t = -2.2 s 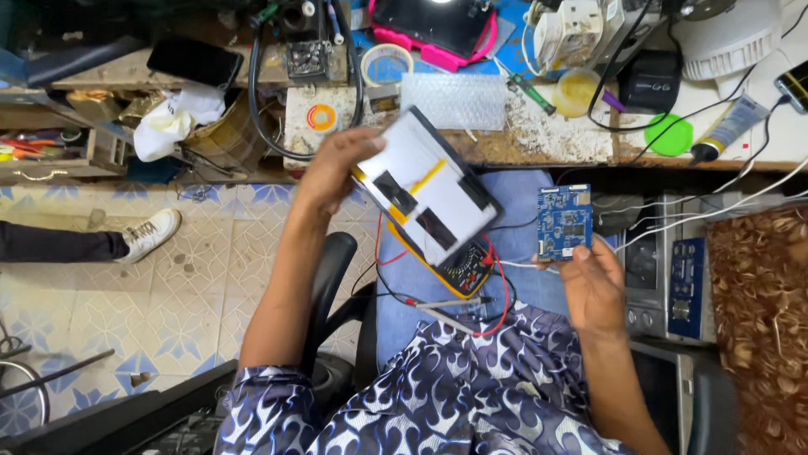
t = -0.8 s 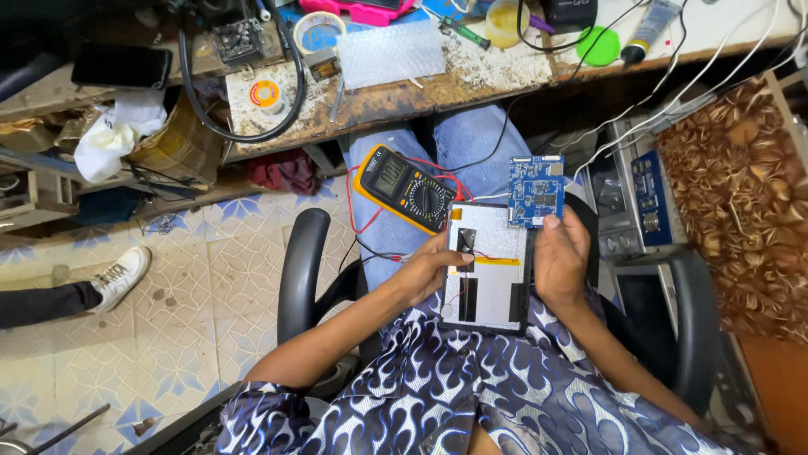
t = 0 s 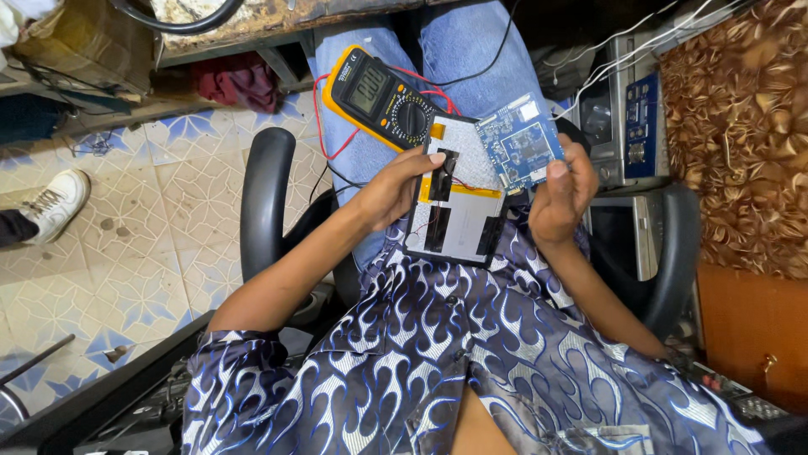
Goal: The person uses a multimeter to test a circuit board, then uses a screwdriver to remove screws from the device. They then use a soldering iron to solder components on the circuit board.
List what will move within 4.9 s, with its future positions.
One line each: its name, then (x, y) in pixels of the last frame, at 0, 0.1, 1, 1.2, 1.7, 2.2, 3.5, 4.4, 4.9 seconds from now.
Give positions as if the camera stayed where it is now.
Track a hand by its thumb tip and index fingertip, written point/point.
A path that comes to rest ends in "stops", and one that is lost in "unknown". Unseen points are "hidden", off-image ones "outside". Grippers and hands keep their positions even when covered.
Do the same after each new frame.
blue circuit board: (520, 143) (516, 147) (494, 160) (502, 155) (481, 155) (477, 158) (479, 165) (480, 169) (475, 174)
left hand: (445, 161)/(463, 146) (448, 154)/(467, 149) (441, 169)/(460, 167) (444, 192)/(458, 177) (444, 199)/(460, 180) (444, 197)/(460, 179) (446, 197)/(463, 180) (446, 201)/(460, 186) (442, 191)/(456, 185)
right hand: (560, 165)/(550, 176) (552, 158)/(543, 165) (541, 156)/(528, 169) (547, 147)/(537, 163) (512, 138)/(497, 131) (518, 152)/(512, 139) (463, 200)/(473, 193) (454, 231)/(453, 224) (452, 236)/(449, 231)

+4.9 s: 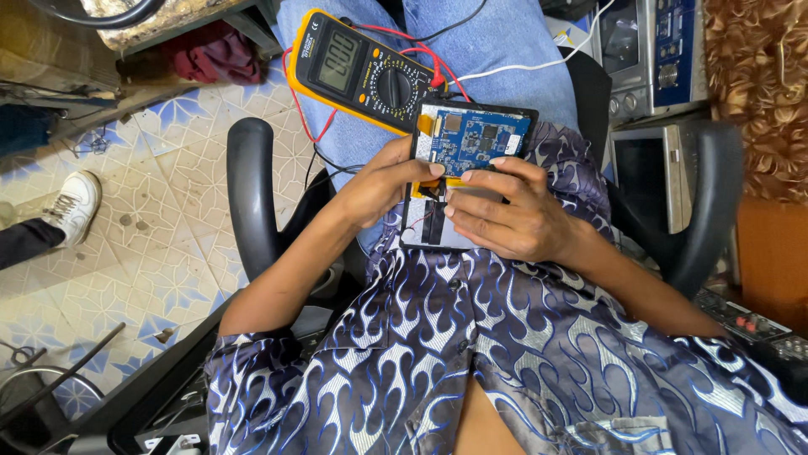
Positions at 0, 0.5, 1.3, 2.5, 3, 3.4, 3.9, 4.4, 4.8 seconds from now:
blue circuit board: (476, 144) (477, 146) (476, 140) (467, 136) stops
left hand: (441, 167)/(456, 157) (437, 174)/(447, 164) (437, 171)/(453, 159) (435, 162)/(445, 160) (439, 156)/(454, 158) (437, 157)/(454, 158) (445, 185)/(455, 173) (438, 174)/(451, 161) (439, 164)/(450, 144)
right hand: (455, 220)/(451, 215) (456, 235)/(453, 227) (458, 193)/(460, 181) (431, 194)/(430, 196) (426, 199)/(434, 186) (433, 189)/(442, 193) (441, 180)/(442, 191) stops

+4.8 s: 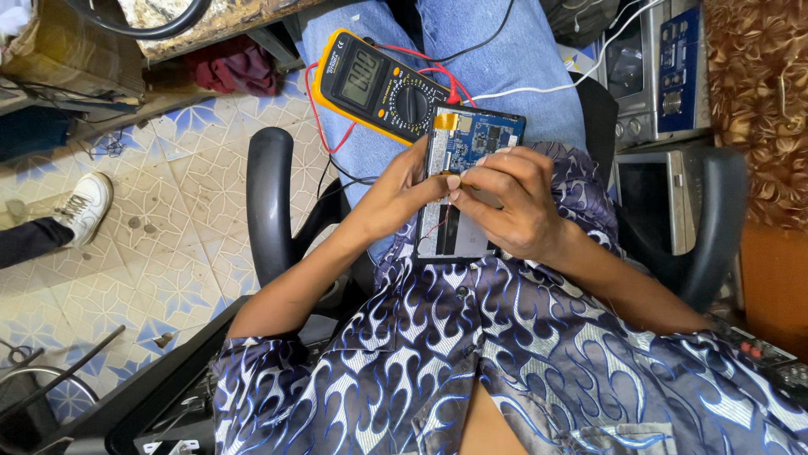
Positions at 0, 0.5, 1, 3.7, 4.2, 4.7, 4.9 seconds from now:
opened tablet with silver battery: (467, 183) (472, 181) (476, 177) (475, 130) (467, 107) (450, 68) (434, 61)
blue circuit board: (481, 148) (489, 145) (497, 137) (515, 74) (502, 46) (468, 10) (443, 5)
left hand: (456, 177)/(467, 158) (452, 178)/(445, 121) (455, 167)/(448, 100) (439, 112)/(435, 56) (435, 89)/(421, 44) (415, 67)/(390, 24) (402, 67)/(371, 25)
right hand: (456, 189)/(459, 201) (464, 191)/(464, 198) (463, 185)/(469, 172) unknown

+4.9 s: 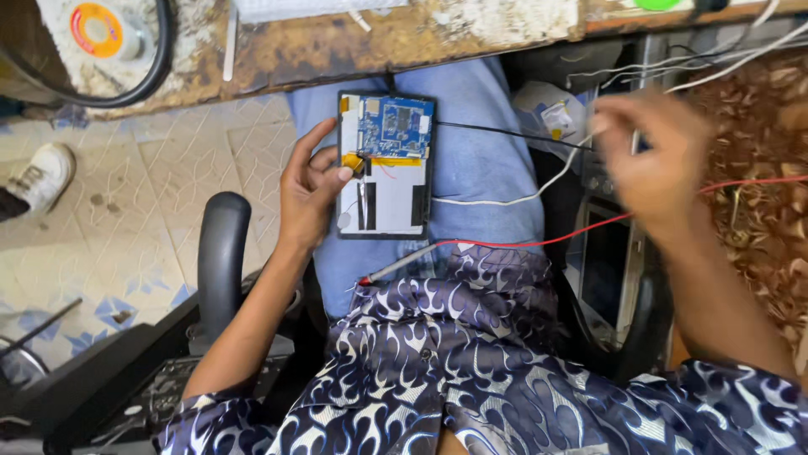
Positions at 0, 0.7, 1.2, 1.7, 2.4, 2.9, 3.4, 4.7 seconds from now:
opened tablet with silver battery: (385, 166) (356, 163) (346, 159) stops
blue circuit board: (394, 128) (360, 124) stops
left hand: (350, 172)/(326, 121) (327, 178)/(323, 161) (322, 159)/(322, 151) (313, 157)/(322, 152) (314, 167)/(318, 169) (310, 164)/(321, 167) (320, 170)/(316, 172) (307, 151)/(306, 149)
right hand: (577, 128)/(581, 122) (358, 186)/(351, 174) (344, 179)/(346, 171) (336, 175)/(334, 181) (328, 176)/(331, 183) (333, 172)/(329, 175) (330, 170)/(330, 169) (324, 181)/(325, 181)

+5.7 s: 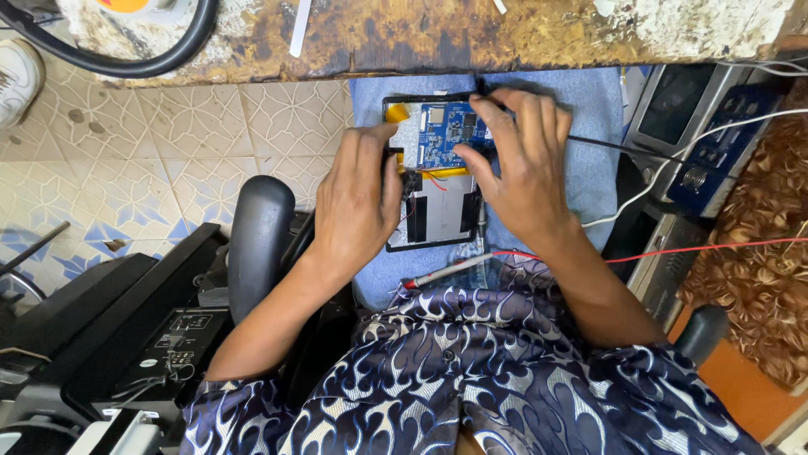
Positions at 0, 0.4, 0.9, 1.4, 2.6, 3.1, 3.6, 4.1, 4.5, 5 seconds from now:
opened tablet with silver battery: (434, 172) (431, 167) (428, 168) (423, 181) (415, 185) (412, 182) (426, 187) (430, 184) (430, 184) (423, 180)
blue circuit board: (454, 136) (444, 129) (444, 130) (439, 147) (431, 150) (425, 150) (427, 155) (431, 152) stops
left hand: (390, 160)/(394, 132) (385, 168)/(409, 132) (382, 178)/(415, 137) (410, 169)/(402, 156) (390, 175)/(394, 118) (388, 172)/(386, 116) (391, 169)/(390, 123) (399, 167)/(394, 125) stops
right hand: (451, 145)/(475, 100) (443, 131)/(462, 95) (470, 124)/(476, 84) (485, 138)/(480, 104) (475, 128)/(470, 108) (473, 135)/(470, 99) (485, 147)/(474, 117) (488, 146)/(476, 115) (486, 143)/(469, 111) (481, 132)/(465, 102)

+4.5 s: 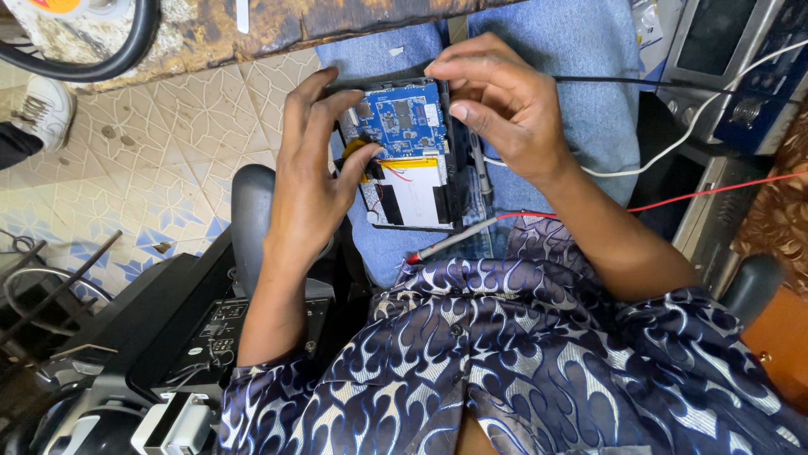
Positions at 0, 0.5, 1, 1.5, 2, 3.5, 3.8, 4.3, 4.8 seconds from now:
opened tablet with silver battery: (403, 157) (397, 153) (398, 153) (397, 155) (397, 155) (396, 171) (397, 169) (394, 185) (392, 197)
blue circuit board: (398, 120) (404, 118) (406, 119) (406, 118) (407, 118) (401, 136) (399, 132) (401, 143) (396, 154)
left hand: (376, 141)/(358, 98) (377, 142)/(363, 96) (381, 140)/(367, 94) (382, 138)/(372, 95) (380, 139)/(371, 92) (369, 134)/(361, 110) (372, 132)/(359, 105) (366, 123)/(350, 94) (366, 86)/(375, 74)
right hand: (455, 104)/(435, 71) (450, 93)/(433, 62) (440, 98)/(429, 68) (447, 91)/(442, 71) (444, 90)/(441, 76) (437, 106)/(434, 98) (436, 101)/(432, 82) (559, 34)/outside outside

